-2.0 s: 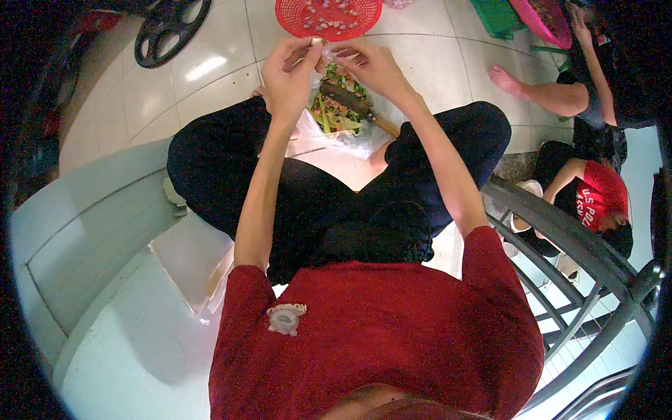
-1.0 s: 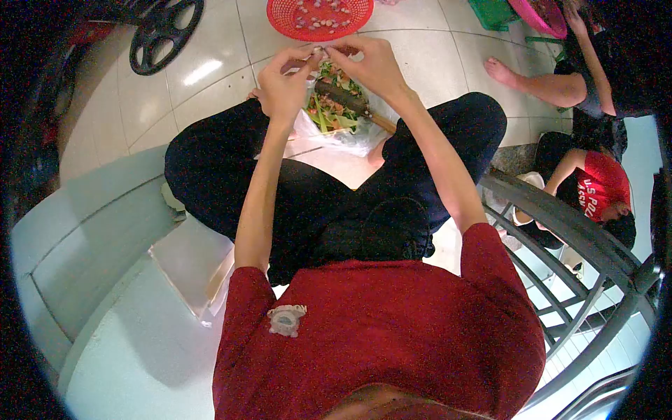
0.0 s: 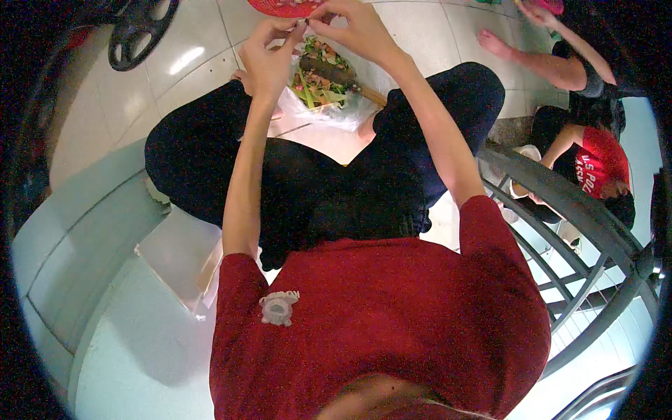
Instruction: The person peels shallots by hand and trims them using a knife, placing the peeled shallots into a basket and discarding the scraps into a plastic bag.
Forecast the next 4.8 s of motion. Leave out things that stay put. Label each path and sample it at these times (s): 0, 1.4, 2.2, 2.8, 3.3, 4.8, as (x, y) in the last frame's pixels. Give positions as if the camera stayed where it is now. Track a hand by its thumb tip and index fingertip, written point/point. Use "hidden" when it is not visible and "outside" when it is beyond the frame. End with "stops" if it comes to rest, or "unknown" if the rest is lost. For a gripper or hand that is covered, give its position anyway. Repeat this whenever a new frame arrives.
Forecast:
small pale shallot: (304, 22) (286, 15) (304, 21) (300, 20) (293, 17) (299, 18)
left hand: (305, 27)/(299, 24) (285, 20)/(283, 19) (299, 25)/(300, 16) (296, 24)/(299, 15) stops

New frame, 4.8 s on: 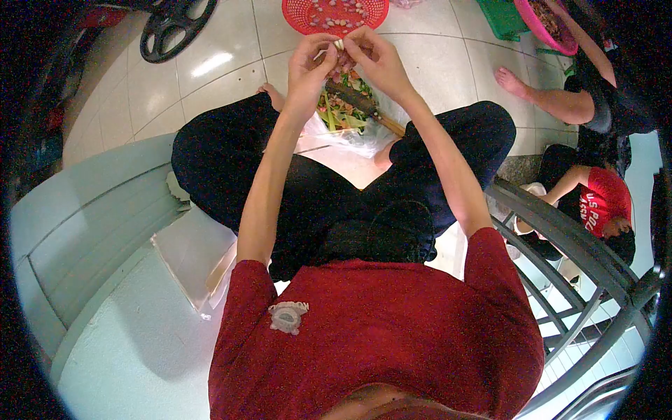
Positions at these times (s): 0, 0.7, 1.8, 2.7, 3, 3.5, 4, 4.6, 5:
small pale shallot: (339, 44) (346, 46) (355, 34) (339, 48) (338, 42) (337, 50) (337, 58) hidden hidden
left hand: (334, 49)/(335, 41) (344, 51)/(341, 42) (323, 18)/(318, 16) (337, 50)/(343, 66) (333, 44)/(336, 52) (320, 35)/(324, 34) (335, 66)/(328, 57) (291, 31)/(275, 24) (255, 31)/(244, 26)
right hand: (344, 46)/(343, 45) (352, 42)/(345, 48) (359, 36)/(358, 37) (347, 46)/(346, 45) (347, 45)/(346, 47) (349, 68)/(348, 63) (340, 64)/(340, 54) (352, 6)/outside (371, 108)/(369, 104)

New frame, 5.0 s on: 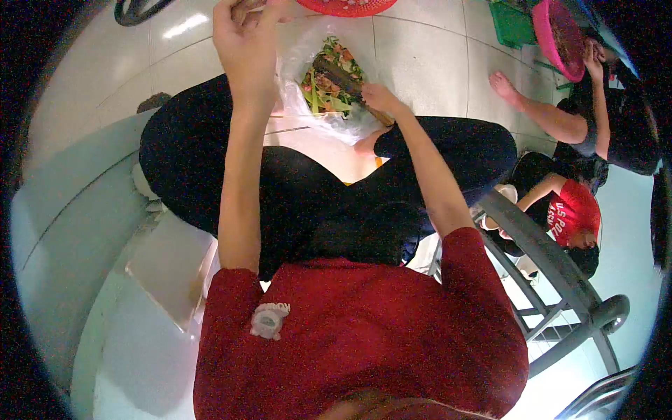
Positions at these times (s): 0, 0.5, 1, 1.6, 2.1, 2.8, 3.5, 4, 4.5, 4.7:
knife with wooden handle: (352, 87) (352, 87) (352, 87) (352, 88) (371, 76) (376, 99) (367, 88) (339, 112) (334, 105) (334, 105)
left hand: outside outside (273, 2)/outside outside outside outside outside outside (306, 8)/outside (305, 6)/outside
right hand: (361, 94)/(359, 89) (352, 65)/(344, 56) (369, 64)/(366, 53) (368, 106)/(374, 92) (368, 82)/(374, 85) (375, 103)/(387, 105) (378, 98)/(383, 88) (340, 138)/(348, 127) (353, 73)/(358, 67) (351, 69)/(357, 65)

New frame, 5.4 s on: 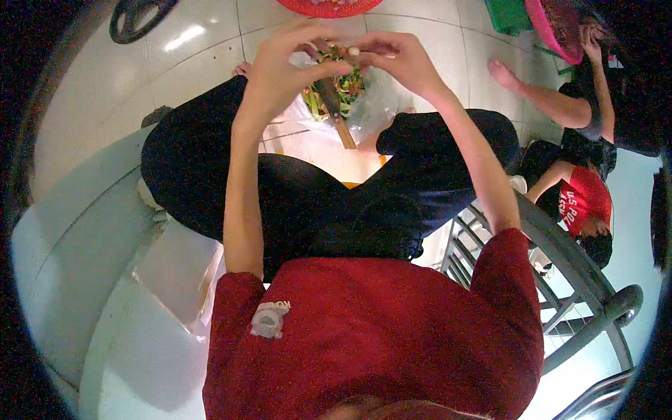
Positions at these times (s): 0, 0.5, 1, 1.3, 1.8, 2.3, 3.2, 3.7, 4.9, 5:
small shallot with brownish skin: (354, 50) (346, 37) (357, 45) (360, 48) (358, 39) (356, 41) (357, 51) (363, 38) (362, 32) (360, 31)
left hand: (342, 65)/(346, 33) (335, 44)/(335, 31) (347, 53)/(350, 35) (353, 51)/(356, 35) (350, 44)/(310, 1) (345, 46)/(304, 1) (335, 53)/(352, 35) (363, 53)/(361, 36) (361, 43)/(350, 29) (360, 44)/(349, 26)
right hand: (356, 58)/(350, 53) (369, 55)/(360, 44) (371, 53)/(361, 43) (374, 49)/(369, 33) (369, 47)/(359, 35) (367, 49)/(358, 38) (366, 56)/(365, 54) (376, 41)/(363, 29) (374, 34)/(368, 30) (372, 33)/(368, 31)

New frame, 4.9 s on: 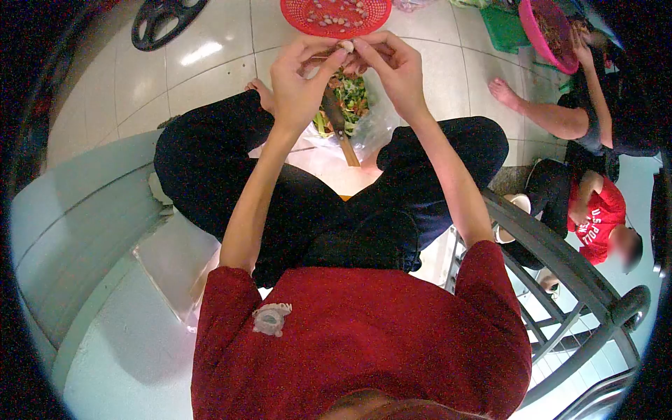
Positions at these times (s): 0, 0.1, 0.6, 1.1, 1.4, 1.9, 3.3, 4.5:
small shallot with brownish skin: (346, 46) (345, 45) (340, 48) (339, 51) (338, 53) (341, 52) (333, 50) (339, 54)
left hand: (345, 55)/(336, 44) (345, 56)/(335, 42) (344, 59)/(335, 39) (340, 59)/(335, 24) (343, 59)/(321, 19) (346, 59)/(324, 21) (338, 56)/(300, 22) (339, 57)/(306, 17)
right hand: (357, 47)/(353, 44) (356, 46)/(353, 46) (351, 52)/(353, 47) (350, 56)/(349, 47) (350, 60)/(345, 52) (354, 58)/(348, 50) (347, 58)/(347, 48) (349, 61)/(348, 49)

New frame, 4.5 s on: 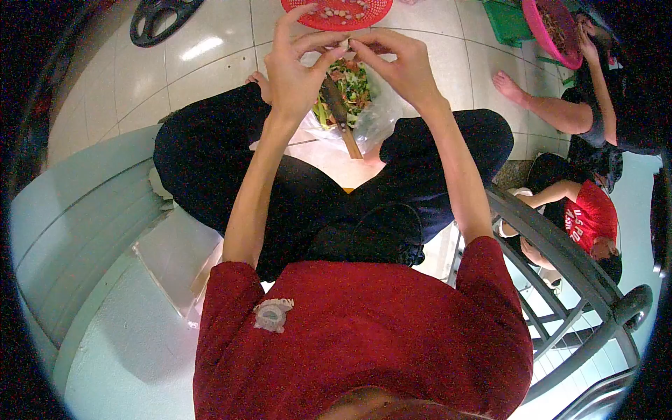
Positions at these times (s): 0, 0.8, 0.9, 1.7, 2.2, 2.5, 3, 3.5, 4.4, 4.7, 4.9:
small shallot with brownish skin: (345, 42) (343, 37) (343, 36) (344, 35) (340, 36) (328, 26) (324, 29) (339, 38) stops
left hand: (345, 45)/(312, 4) (341, 43)/(324, 13) (340, 42)/(325, 14) (341, 42)/(326, 16) (337, 40)/(324, 18) (328, 31)/(309, 15) (324, 31)/(304, 17) (339, 44)/(317, 25) (341, 43)/(321, 23) stops
right hand: (355, 50)/(354, 38) (358, 44)/(358, 34) (359, 42)/(357, 34) (359, 40)/(353, 36) (363, 35)/(354, 34) (354, 47)/(354, 46) (353, 48)/(350, 33) (349, 44)/(350, 35) (353, 44)/(354, 37) (351, 44)/(353, 36) (351, 50)/(349, 42)

